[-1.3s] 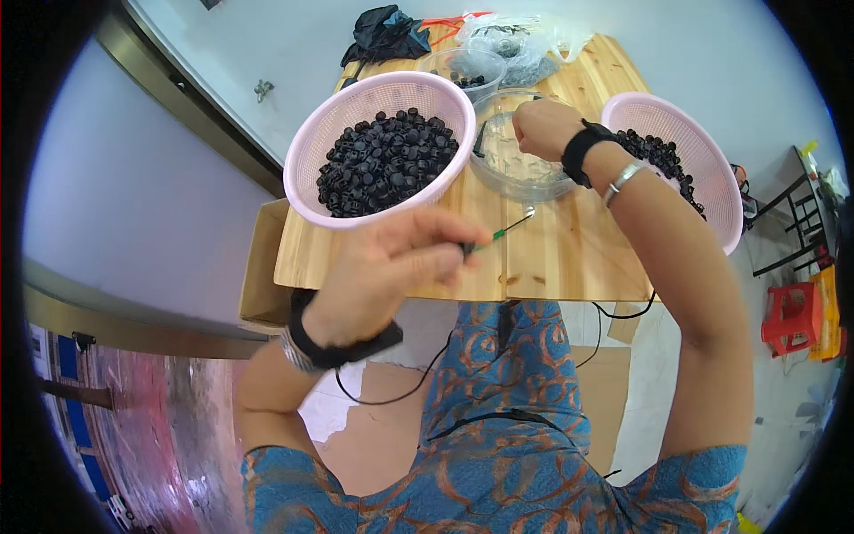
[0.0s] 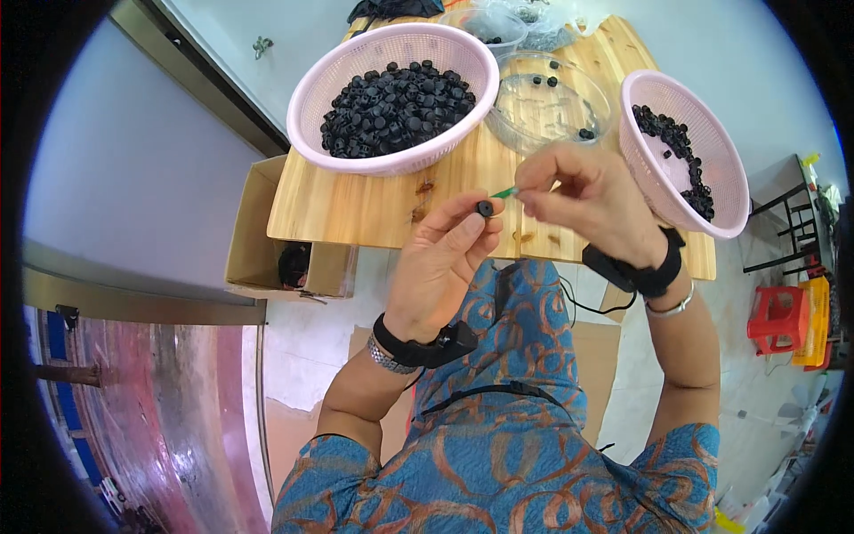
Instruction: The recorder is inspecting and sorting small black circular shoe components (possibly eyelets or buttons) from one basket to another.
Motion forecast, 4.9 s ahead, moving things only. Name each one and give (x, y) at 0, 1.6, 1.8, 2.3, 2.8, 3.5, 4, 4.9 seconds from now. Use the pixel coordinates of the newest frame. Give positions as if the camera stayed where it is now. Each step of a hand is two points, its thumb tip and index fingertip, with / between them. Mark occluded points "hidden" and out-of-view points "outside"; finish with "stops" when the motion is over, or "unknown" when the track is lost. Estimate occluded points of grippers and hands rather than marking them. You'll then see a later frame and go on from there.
small black round insert: (484, 208) (514, 235) (531, 244) (542, 256) (558, 275) (605, 255) (665, 262) (694, 261)
tiny metal spring: (515, 192) (553, 227) (545, 238) hidden hidden (604, 249) (662, 259) (692, 258)
left hand: (470, 222)/(479, 195) (500, 247)/(508, 223) (519, 256)/(524, 230) (534, 270)/(537, 247) (547, 281)/(552, 258) (592, 254)/(598, 244) (657, 258)/(656, 255) (690, 261)/(686, 265)
right hand: (533, 194)/(533, 190) (568, 225)/(553, 210) (562, 238)/(552, 225) (567, 269)/(568, 255) (576, 285)/(575, 262) (607, 270)/(620, 249) (666, 273)/(674, 251) (692, 272)/(693, 248)

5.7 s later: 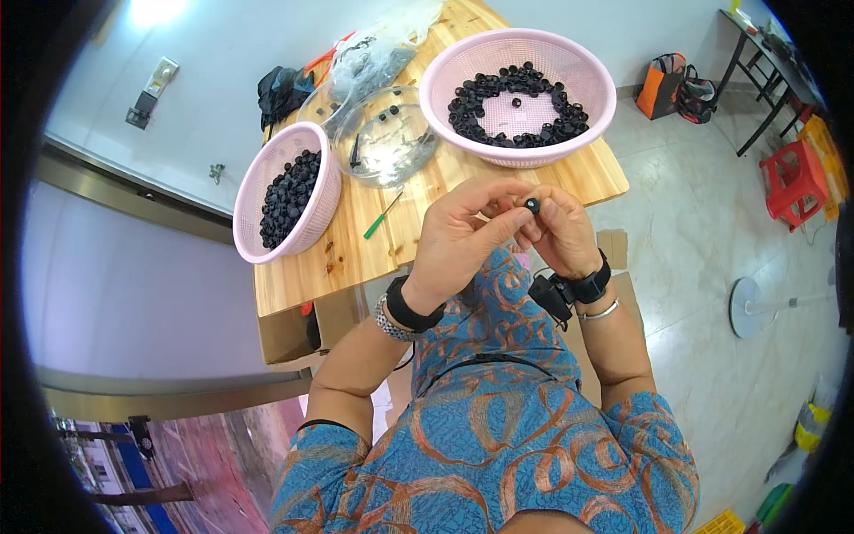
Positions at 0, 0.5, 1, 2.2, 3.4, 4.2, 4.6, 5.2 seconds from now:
small black round insert: (532, 206) (528, 205) (547, 222) (576, 197) (481, 214) (483, 214) (483, 217) (476, 216)
black round cap: (516, 103) (516, 103) (516, 103) (538, 141) (470, 209) stops
tiny metal spring: (531, 204) (524, 203) (546, 221) (570, 196) hidden hidden hidden hidden
left hand: (526, 218)/(530, 185) (518, 216)/(525, 194) (476, 130)/(479, 115) (532, 145)/(543, 130) (456, 217)/(464, 192) (459, 217)/(467, 196) (461, 223)/(466, 203) (456, 224)/(459, 203)
right hand: (551, 201)/(525, 198) (539, 207)/(517, 197) (551, 230)/(540, 215) (572, 211)/(573, 187) (485, 228)/(494, 209) (487, 229)/(504, 221) (488, 237)/(490, 228) (479, 229)/(490, 215)

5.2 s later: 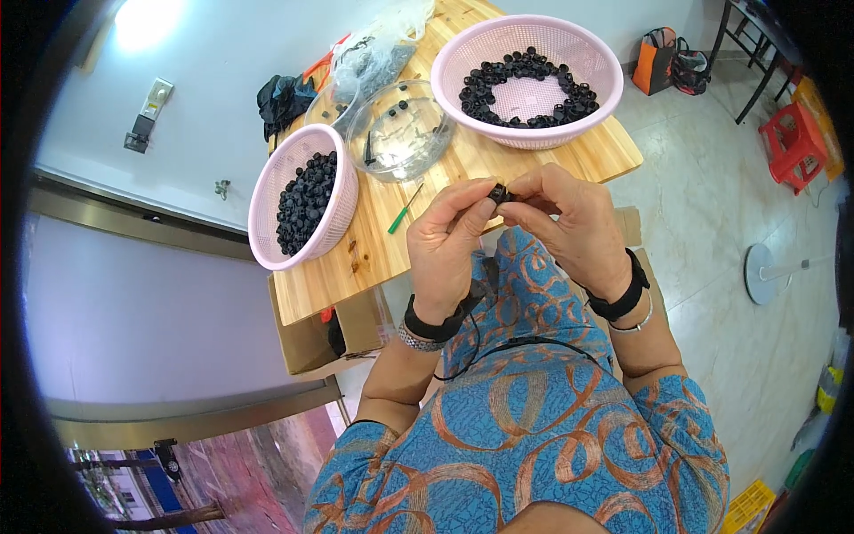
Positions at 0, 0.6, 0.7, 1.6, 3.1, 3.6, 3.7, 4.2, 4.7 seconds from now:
small black round insert: (507, 196) (505, 211) (509, 218) (511, 213) (492, 215) (475, 218) stops
black round cap: (498, 194) (497, 204) (503, 211) (508, 209) (488, 215) (470, 220) (471, 226) (472, 228) (464, 223)
left hand: (487, 207)/(488, 185) (479, 209)/(486, 189) (487, 215)/(494, 197) (479, 219)/(494, 208) (469, 213)/(472, 187) (459, 230)/(462, 207) (459, 237)/(460, 214) (455, 239)/(458, 217) (464, 241)/(459, 216)
right hand: (512, 208)/(522, 194) (512, 214)/(513, 189) (515, 224)/(515, 196) (512, 227)/(518, 218) (488, 235)/(479, 200) (476, 244)/(477, 205) (476, 249)/(476, 210) (479, 248)/(478, 217) (482, 235)/(475, 213)

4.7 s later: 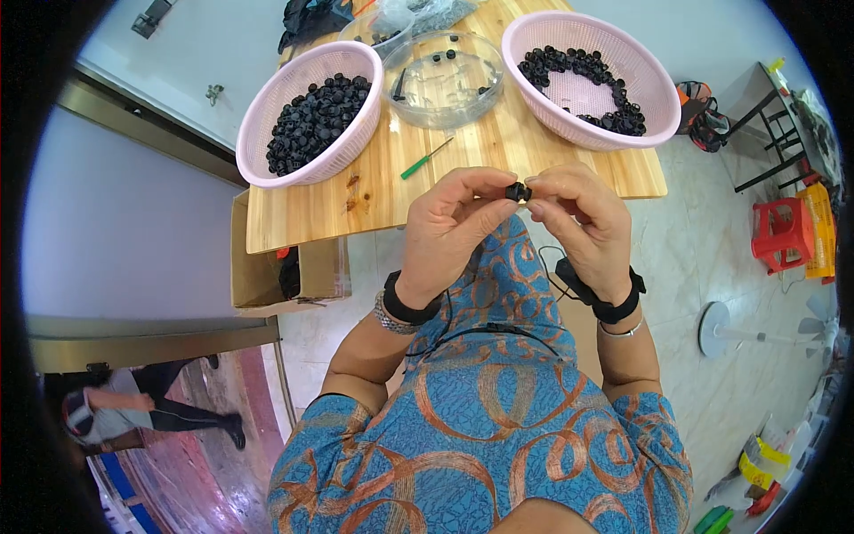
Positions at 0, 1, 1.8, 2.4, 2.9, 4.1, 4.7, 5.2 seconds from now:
small black round insert: (526, 194) (540, 193) (588, 196) (581, 201) (566, 197) (555, 195) (552, 201) (551, 242)
black round cap: (515, 191) (515, 188) (563, 193) (558, 194) (554, 196) (547, 190) (546, 197) (546, 240)
tiny metal spring: hidden (532, 192) (587, 196) (574, 201) hidden hidden hidden hidden
left hand: (509, 209)/(511, 182) (513, 204)/(511, 177) (559, 208)/(563, 176) (554, 214)/(553, 178) (548, 212)/(550, 182) (533, 199)/(543, 175) (534, 207)/(542, 184) (533, 240)/(550, 225)
right hand: (534, 209)/(533, 184) (549, 207)/(552, 186) (600, 207)/(592, 184) (585, 210)/(579, 189) (564, 210)/(572, 190) (561, 209)/(571, 195) (559, 212)/(567, 200) (551, 261)/(561, 232)

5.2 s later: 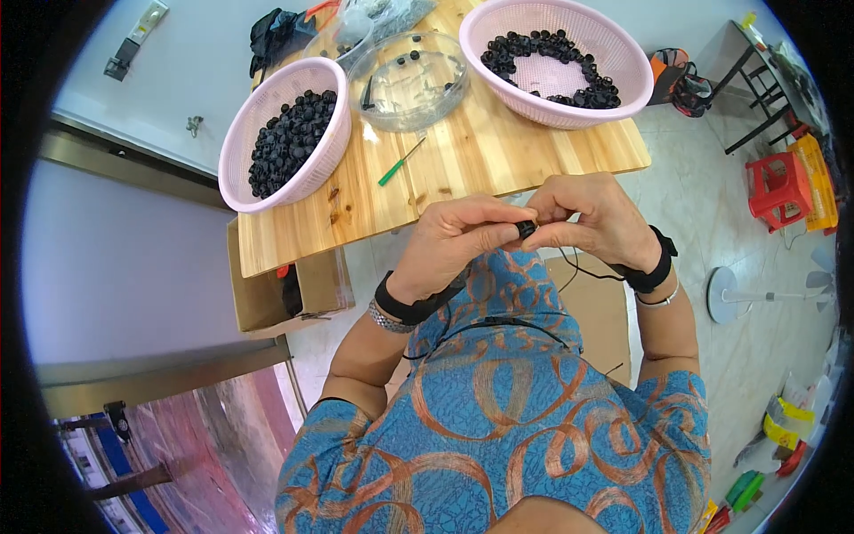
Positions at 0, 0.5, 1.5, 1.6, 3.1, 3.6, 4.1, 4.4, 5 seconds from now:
small black round insert: hidden hidden hidden hidden hidden (349, 71) (390, 207) (389, 215) (362, 184)
left hand: (511, 231)/(527, 213) (510, 220)/(520, 199) (261, 129)/(264, 108) (258, 119)/(262, 100) (343, 40)/(344, 42) (336, 76)/(353, 63) (380, 215)/(387, 198) (378, 222)/(387, 206) (356, 198)/(360, 175)
right hand: (532, 249)/(540, 218) (527, 242)/(544, 216) (542, 229)/(540, 198) (545, 227)/(544, 197) (567, 203)/(567, 176) (429, 80)/(435, 80) (415, 101)/(415, 93) (420, 103)/(418, 96) (374, 138)/(377, 135)

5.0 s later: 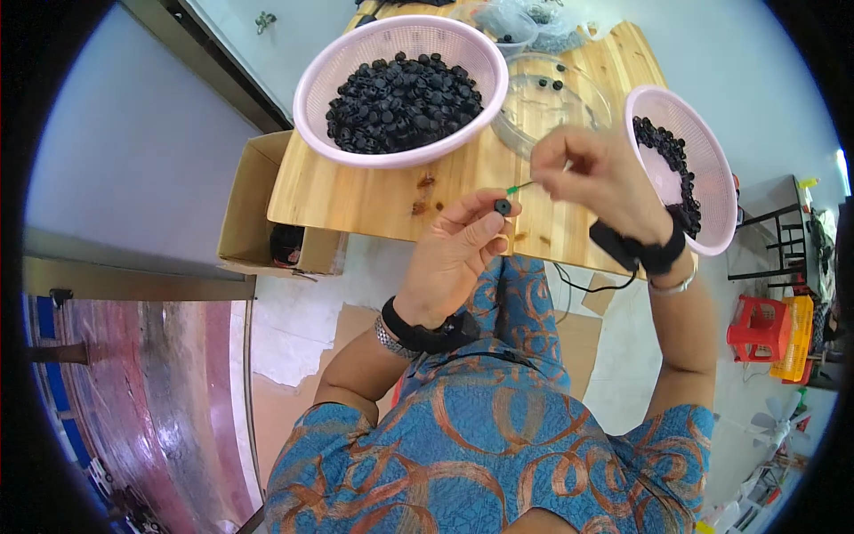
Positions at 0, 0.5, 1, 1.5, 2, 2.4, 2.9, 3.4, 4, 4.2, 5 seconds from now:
small black round insert: (502, 207) (557, 238) (582, 262) (622, 252) (665, 275) (676, 277) (695, 285) (718, 296) (702, 302) (703, 295) (715, 325)
black round cap: hidden hidden hidden hidden hidden hidden hidden hidden hidden (670, 200) (676, 281)
tiny metal spring: hidden (567, 244) (598, 245) (625, 245) (655, 263) (674, 275) (693, 282) (717, 294) (702, 300) (702, 293) (716, 325)
left hand: (490, 219)/(501, 196) (549, 254)/(554, 227) (573, 268)/(581, 249) (608, 251)/(618, 242) (661, 266)/(664, 263) (672, 266)/(674, 269) (700, 258)/(690, 255) (665, 180)/(657, 175) (658, 200)/(665, 199) (667, 200)/(669, 195) (669, 293)/(681, 273)
right hand: (544, 173)/(546, 170) (584, 254)/(591, 247) (604, 273)/(607, 257) (615, 276)/(638, 254) (659, 286)/(678, 276) (666, 290)/(684, 276) (692, 293)/(698, 278) (716, 304)/(723, 287) (700, 310)/(706, 295) (700, 305)/(706, 289) (716, 333)/(718, 315)

